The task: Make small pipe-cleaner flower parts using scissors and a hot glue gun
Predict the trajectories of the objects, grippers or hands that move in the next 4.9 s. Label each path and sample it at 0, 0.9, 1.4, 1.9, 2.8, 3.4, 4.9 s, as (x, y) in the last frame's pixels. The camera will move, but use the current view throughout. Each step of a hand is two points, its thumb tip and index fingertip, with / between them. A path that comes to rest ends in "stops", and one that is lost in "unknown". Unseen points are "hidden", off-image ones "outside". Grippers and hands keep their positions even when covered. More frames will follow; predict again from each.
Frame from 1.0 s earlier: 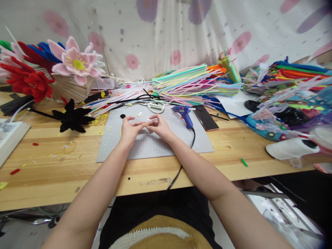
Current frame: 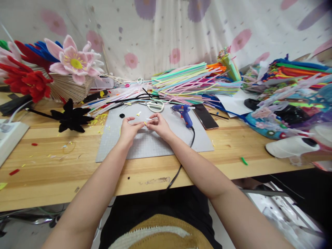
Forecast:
blue hot glue gun: (183, 111) (183, 111) (176, 114) (165, 121) (164, 121) (164, 120) (173, 115)
right hand: (146, 126)/(151, 119) (183, 123)/(190, 120) (170, 119)/(170, 120) (160, 127)/(162, 127) (159, 127)/(159, 125) (158, 126)/(159, 124) (167, 120)/(170, 123)

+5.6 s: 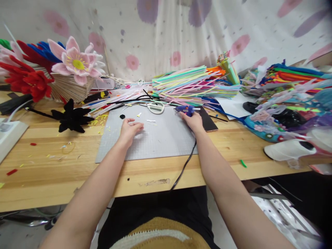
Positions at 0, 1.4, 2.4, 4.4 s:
thin stamen with yellow tip: (143, 127) (147, 126) (156, 128) (153, 127)
left hand: (144, 124)/(134, 120) (147, 125)/(136, 118) (140, 121)/(128, 112) unknown
right hand: (181, 113)/(186, 114) (146, 128)/(148, 120) (158, 129)/(157, 123) (163, 116)/(161, 116)

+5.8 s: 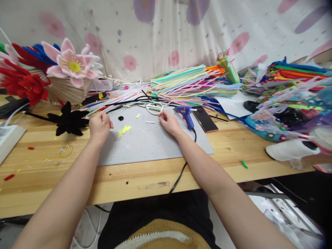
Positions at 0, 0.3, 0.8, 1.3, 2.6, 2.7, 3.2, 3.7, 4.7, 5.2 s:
thin white stamen stem: (152, 125) (152, 125) (153, 123) (154, 122) (161, 111) (160, 111) (160, 114) (162, 113) (149, 125) (144, 129)
left hand: (106, 115)/(110, 123) (113, 118)/(107, 110) (150, 123)/(153, 114) (149, 123)/(152, 114) (149, 129)/(152, 118) (149, 129)/(153, 118) (159, 124)/(157, 116) (130, 117)/(128, 107) (151, 126)/(149, 127) (143, 125)/(142, 127)
right hand: (159, 118)/(159, 118) (159, 120)/(158, 117) (157, 123)/(154, 115) (160, 121)/(156, 114) (165, 110)/(166, 107) (166, 111)/(167, 106) (166, 113)/(168, 106) (166, 112)/(168, 108) (151, 126)/(153, 121) (173, 130)/(176, 130)

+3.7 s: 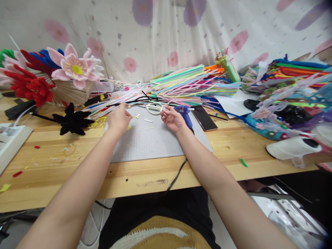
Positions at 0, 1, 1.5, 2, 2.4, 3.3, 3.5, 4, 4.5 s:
blue hot glue gun: (185, 112) (185, 112) (185, 112) (183, 110) (163, 121) (160, 122) (160, 122) (161, 122) (179, 112)
thin white stamen stem: (161, 113) (149, 124) (143, 129) (144, 128) (143, 126) stops
left hand: (131, 117)/(128, 107) (151, 125)/(148, 127) (143, 125)/(142, 126) (143, 126)/(143, 127) (142, 125)/(142, 128) (142, 125)/(142, 128) (142, 125)/(142, 128) (142, 125)/(142, 128) (141, 121)/(140, 123)
right hand: (165, 112)/(167, 107) (151, 125)/(152, 120) (172, 129)/(175, 128) (177, 114)/(182, 115) (159, 126)/(162, 129) (157, 128)/(157, 126) (156, 128)/(157, 126) (157, 127)/(159, 128) (172, 116)/(175, 122)

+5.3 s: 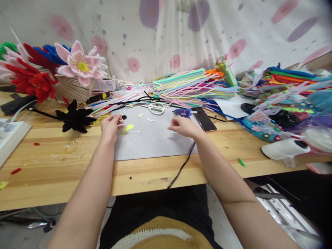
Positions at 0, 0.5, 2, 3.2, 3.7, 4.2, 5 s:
thin white stamen stem: (122, 121) (116, 120) (145, 127) stops
small yellow strip: (128, 128) (124, 130) (148, 129) (147, 124) stops
left hand: (120, 114)/(121, 116) (113, 114)/(113, 115) (145, 120)/(143, 124) (144, 122)/(144, 125) (145, 121)/(145, 124) (144, 120)/(145, 121) (148, 122)/(145, 122)
right hand: (169, 128)/(174, 128) (126, 128)/(124, 122) (149, 122)/(152, 120) stops

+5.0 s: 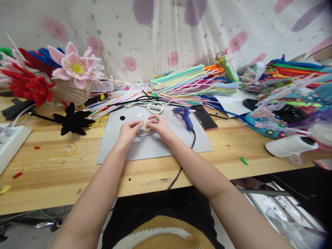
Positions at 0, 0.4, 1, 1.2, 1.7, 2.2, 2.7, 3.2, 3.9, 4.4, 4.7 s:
left hand: (146, 122)/(144, 122) (144, 122)/(143, 123) (143, 120)/(144, 123) (146, 123)/(145, 124) (143, 121)/(141, 122) (142, 118)/(143, 122) (143, 120)/(140, 122) (136, 118)/(138, 120) (144, 121)/(142, 124) stops
right hand: (146, 124)/(150, 119) (145, 126)/(148, 120) (145, 126)/(148, 121) (145, 126)/(148, 121) (143, 126)/(147, 120) (143, 125)/(149, 119) (142, 126)/(148, 118) (143, 125)/(149, 118) (147, 125)/(150, 119) (157, 118)/(157, 117) (157, 115)/(157, 115)

